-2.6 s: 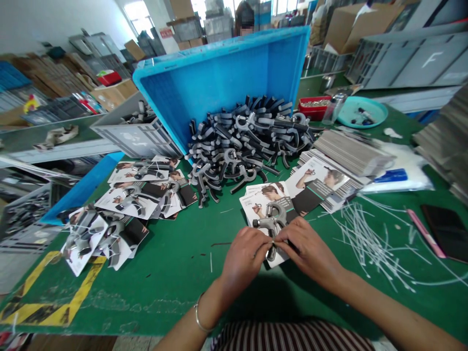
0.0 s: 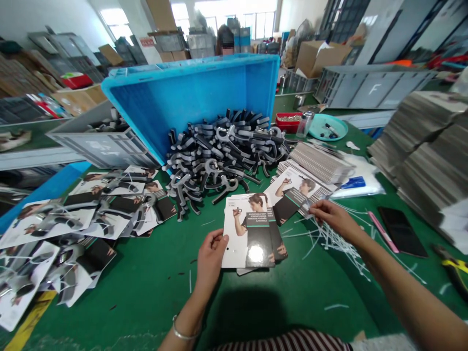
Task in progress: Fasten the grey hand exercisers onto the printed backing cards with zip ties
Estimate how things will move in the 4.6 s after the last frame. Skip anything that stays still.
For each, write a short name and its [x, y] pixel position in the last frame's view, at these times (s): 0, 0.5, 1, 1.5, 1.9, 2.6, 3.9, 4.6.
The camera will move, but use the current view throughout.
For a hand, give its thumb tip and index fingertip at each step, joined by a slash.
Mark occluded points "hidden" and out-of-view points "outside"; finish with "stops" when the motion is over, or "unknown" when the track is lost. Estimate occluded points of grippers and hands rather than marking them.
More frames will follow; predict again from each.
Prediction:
printed backing card: [247, 231] [249, 236] [239, 236] [238, 237] [238, 238] [239, 237] [234, 236] [236, 232]
white zip tie: [310, 214] [312, 197] [240, 222] [238, 224] [236, 226] [235, 229] hidden hidden
left hand: [229, 236]/[226, 232] [226, 238]/[225, 236] [210, 246]/[209, 244] [221, 239]/[222, 231] [220, 249]/[219, 245] [223, 243]/[224, 244] [216, 235]/[216, 224] [227, 234]/[225, 225]
right hand: [311, 210]/[312, 211] [313, 189]/[312, 183] [236, 221]/[234, 222] [230, 227]/[226, 228] [229, 229]/[225, 231] [232, 230]/[225, 232] [232, 235]/[225, 234] [296, 225]/[292, 222]

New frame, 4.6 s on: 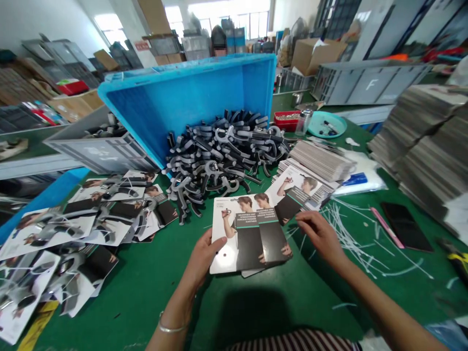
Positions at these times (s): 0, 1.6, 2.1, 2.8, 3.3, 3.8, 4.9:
printed backing card: [238, 234] [238, 245] [243, 244] [242, 249] [244, 245] [243, 246] [257, 232]
white zip tie: [298, 223] [217, 231] [214, 231] [211, 232] [216, 234] [219, 236] [224, 259]
left hand: [230, 237]/[228, 227] [205, 232]/[214, 230] [222, 236]/[221, 230] [220, 268]/[226, 263] [229, 242]/[228, 232] [211, 239]/[213, 234] [241, 262]/[232, 242]
right hand: [300, 224]/[295, 222] [229, 223]/[231, 226] [236, 224]/[230, 229] [224, 228]/[226, 230] [226, 229]/[223, 231] [226, 238]/[225, 236] [262, 173]/[264, 171]

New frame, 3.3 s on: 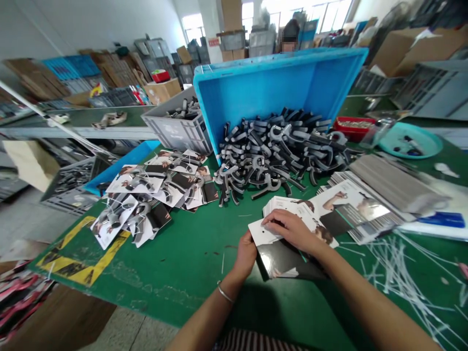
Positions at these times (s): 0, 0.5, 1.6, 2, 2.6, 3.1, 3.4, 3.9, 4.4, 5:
printed backing card: [282, 246] [282, 246] [297, 238] [305, 253] [305, 253] [305, 253] [305, 253] [305, 253] [305, 253] [301, 247]
grey hand exerciser: hidden hidden [301, 180] [295, 208] [294, 233] [300, 238] [299, 241] [299, 242] [301, 242] [298, 226]
white zip tie: hidden hidden [296, 245] hidden hidden hidden [301, 241] [298, 235] [300, 234] hidden
white zip tie: [266, 225] [267, 228] [274, 251] [274, 251] [274, 251] [274, 251] [274, 251] [274, 251] [274, 251] hidden
left hand: [265, 238]/[265, 228] [252, 228]/[253, 225] [277, 261]/[267, 239] [268, 212]/[271, 203] [283, 220]/[287, 221] [289, 223]/[296, 222] [302, 231]/[304, 229] [302, 229]/[305, 229] [304, 238]/[306, 239] [311, 246]/[308, 249]
right hand: [269, 224]/[264, 225] [266, 233]/[264, 230] [313, 180]/[314, 178] [318, 221]/[324, 226] [312, 245]/[307, 231] [318, 259]/[312, 241] [308, 245]/[305, 247] [305, 242]/[305, 246] [304, 240]/[305, 245] [308, 233]/[303, 225]

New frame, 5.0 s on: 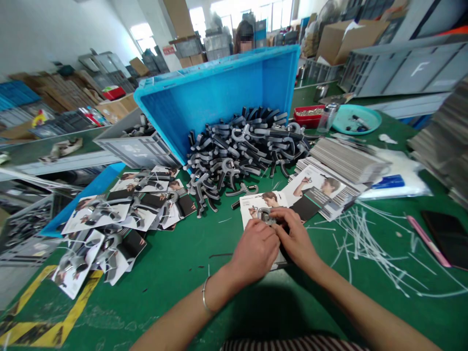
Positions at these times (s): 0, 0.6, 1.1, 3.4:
printed backing card: [267, 241] [265, 247] [262, 238] [282, 239]
grey hand exerciser: [266, 220] [260, 233] [255, 234] [290, 231]
left hand: [278, 237]/[277, 240] [271, 257]/[248, 232] [254, 254]/[253, 245] [264, 261]/[268, 257]
right hand: [277, 224]/[271, 218] [274, 225]/[271, 223] [273, 255]/[268, 250] [265, 255]/[268, 254]

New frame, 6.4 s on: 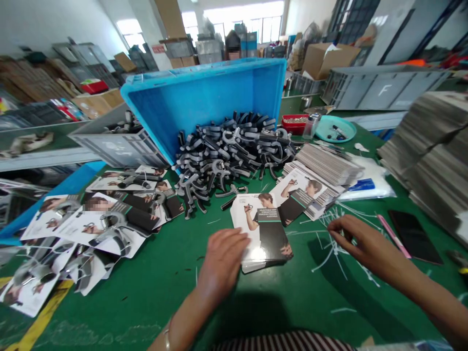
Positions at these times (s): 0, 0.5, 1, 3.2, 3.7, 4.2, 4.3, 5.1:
printed backing card: [262, 229] [262, 229] [257, 224] [226, 239] [223, 239] [222, 238] [223, 237] [239, 231]
white zip tie: [329, 232] [264, 239] [266, 242] hidden hidden hidden hidden hidden
left hand: [240, 250]/[246, 238] [262, 250]/[264, 254] [243, 233]/[236, 224] unknown
right hand: [329, 236]/[328, 236] [268, 233]/[269, 237] [267, 229]/[268, 236] [233, 231]/[225, 235] [231, 234]/[224, 234] [226, 233]/[225, 234] [228, 229]/[228, 231] [308, 214]/[307, 214]

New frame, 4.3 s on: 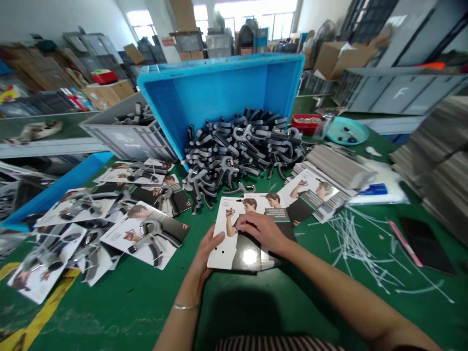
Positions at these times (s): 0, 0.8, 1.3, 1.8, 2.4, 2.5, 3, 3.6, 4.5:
printed backing card: [235, 234] [252, 229] [266, 246] [252, 245] [250, 244] [250, 244] [251, 246] [253, 248] [254, 250]
white zip tie: hidden [322, 214] [296, 222] [253, 214] [257, 216] [254, 218] [244, 225] [242, 227] [240, 232]
left hand: [224, 231]/[229, 224] [232, 244]/[232, 237] [236, 234]/[239, 231] [229, 230]/[234, 229] [232, 234]/[234, 227] [233, 235]/[234, 227] [236, 240]/[232, 234] [234, 256]/[239, 253] [237, 242]/[239, 235]
right hand: [241, 226]/[240, 228] [322, 216]/[320, 217] [299, 204]/[296, 206] [254, 215]/[249, 212] [257, 218]/[249, 217] [255, 220]/[246, 219] [247, 227]/[239, 226] [238, 229]/[237, 230] [244, 230]/[237, 233]

